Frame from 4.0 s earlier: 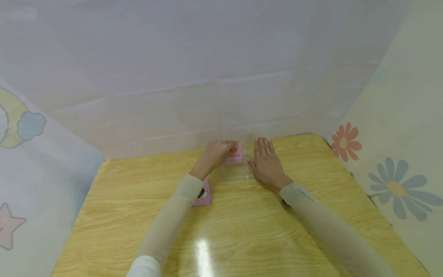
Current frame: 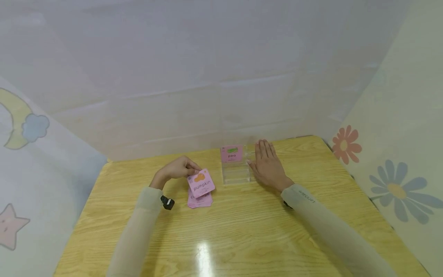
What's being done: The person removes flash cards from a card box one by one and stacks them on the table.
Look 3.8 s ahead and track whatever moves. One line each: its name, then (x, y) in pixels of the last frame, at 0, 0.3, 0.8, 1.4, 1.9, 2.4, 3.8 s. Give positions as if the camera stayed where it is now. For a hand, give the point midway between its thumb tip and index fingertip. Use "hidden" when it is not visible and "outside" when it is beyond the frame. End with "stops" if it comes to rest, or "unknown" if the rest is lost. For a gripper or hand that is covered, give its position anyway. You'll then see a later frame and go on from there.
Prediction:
pink pumpkin flash card: (201, 183) (200, 187) (199, 192) stops
left hand: (203, 173) (202, 177) (202, 181) (201, 183) (204, 184) (204, 183) (218, 154)

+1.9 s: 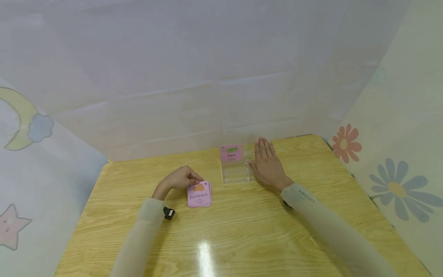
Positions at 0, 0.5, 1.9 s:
left hand: (203, 183) (204, 183) (218, 154)

